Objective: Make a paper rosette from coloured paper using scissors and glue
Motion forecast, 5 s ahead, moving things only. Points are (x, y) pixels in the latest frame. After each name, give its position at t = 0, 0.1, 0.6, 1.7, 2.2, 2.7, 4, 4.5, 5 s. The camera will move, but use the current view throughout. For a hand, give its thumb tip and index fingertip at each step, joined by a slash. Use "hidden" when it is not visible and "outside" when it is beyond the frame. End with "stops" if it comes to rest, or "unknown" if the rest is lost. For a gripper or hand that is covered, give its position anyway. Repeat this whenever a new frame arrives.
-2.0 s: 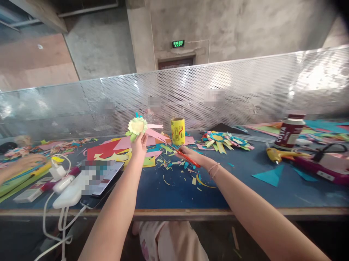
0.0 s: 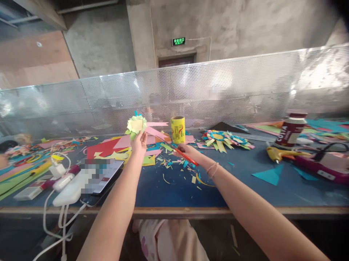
green and yellow paper rosette with pink tails: (137, 125) (136, 124) (137, 124) (140, 125) (142, 125) (143, 125) (145, 125) stops
left hand: (142, 132)/(140, 131) (141, 132)/(140, 131) (141, 132)/(140, 131) (144, 132)/(141, 131) (145, 132)/(144, 130) (147, 133)/(145, 131) (149, 133)/(147, 131) stops

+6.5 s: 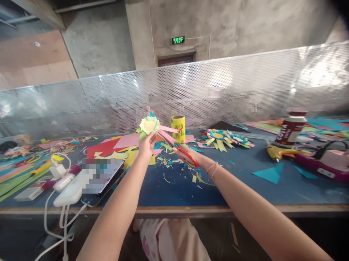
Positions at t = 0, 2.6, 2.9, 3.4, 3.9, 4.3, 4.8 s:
red and yellow handled scissors: (177, 148) (130, 156) (106, 164) (156, 141) (178, 149) (178, 150) (178, 152)
right hand: (171, 151)/(178, 153) (135, 155)/(138, 151) (103, 162)/(108, 160) (147, 146)/(152, 145) (177, 148)/(184, 157) (175, 150)/(184, 158) (176, 154)/(183, 160)

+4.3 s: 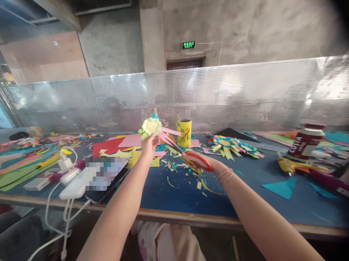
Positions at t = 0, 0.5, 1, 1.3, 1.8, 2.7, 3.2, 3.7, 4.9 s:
green and yellow paper rosette with pink tails: (152, 127) (151, 127) (158, 126) (167, 129) (163, 130) (152, 127) (153, 127) (157, 127) (158, 127)
red and yellow handled scissors: (184, 154) (184, 156) (193, 146) (189, 148) (188, 149) (183, 156) (182, 154) stops
left hand: (155, 133)/(153, 132) (154, 133)/(151, 132) (160, 132)/(159, 131) (167, 135)/(166, 132) (164, 135)/(163, 133) (153, 132)/(154, 132) (154, 133)/(154, 132) (159, 133)/(157, 132) (160, 133)/(157, 130)
right hand: (181, 154)/(190, 163) (182, 158)/(188, 165) (182, 147)/(190, 146) (178, 150)/(187, 147) (179, 150)/(189, 145) (176, 160)/(185, 162) (177, 156)/(185, 163) (178, 153)/(185, 163) (179, 150)/(184, 163)

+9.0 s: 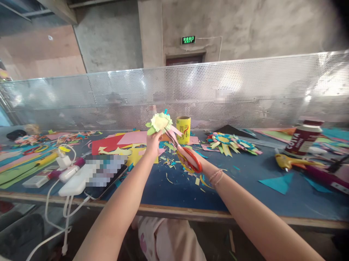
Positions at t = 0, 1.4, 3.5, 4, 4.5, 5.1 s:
green and yellow paper rosette with pink tails: (161, 122) (164, 123) (166, 124) (166, 125) (165, 125) (145, 124)
red and yellow handled scissors: (179, 148) (179, 147) hidden (179, 148) (178, 147) (188, 145)
left hand: (163, 130)/(160, 128) (164, 131)/(163, 130) (165, 132)/(162, 129) (165, 133)/(163, 130) (165, 133)/(162, 131) (150, 130)/(147, 129)

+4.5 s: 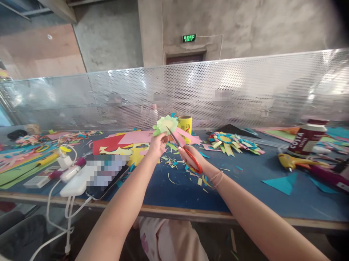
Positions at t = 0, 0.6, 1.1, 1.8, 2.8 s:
green and yellow paper rosette with pink tails: (167, 125) (146, 124) (154, 124) (153, 123) (166, 124)
red and yellow handled scissors: (181, 147) (190, 145) (185, 145) (184, 146) (185, 143)
left hand: (167, 132)/(164, 131) (151, 130)/(148, 129) (157, 131)/(155, 131) (154, 130)/(153, 129) (165, 133)/(164, 131)
right hand: (176, 148)/(183, 155) (181, 145)/(187, 147) (178, 147)/(186, 151) (180, 153)/(185, 146) (180, 148)/(187, 141)

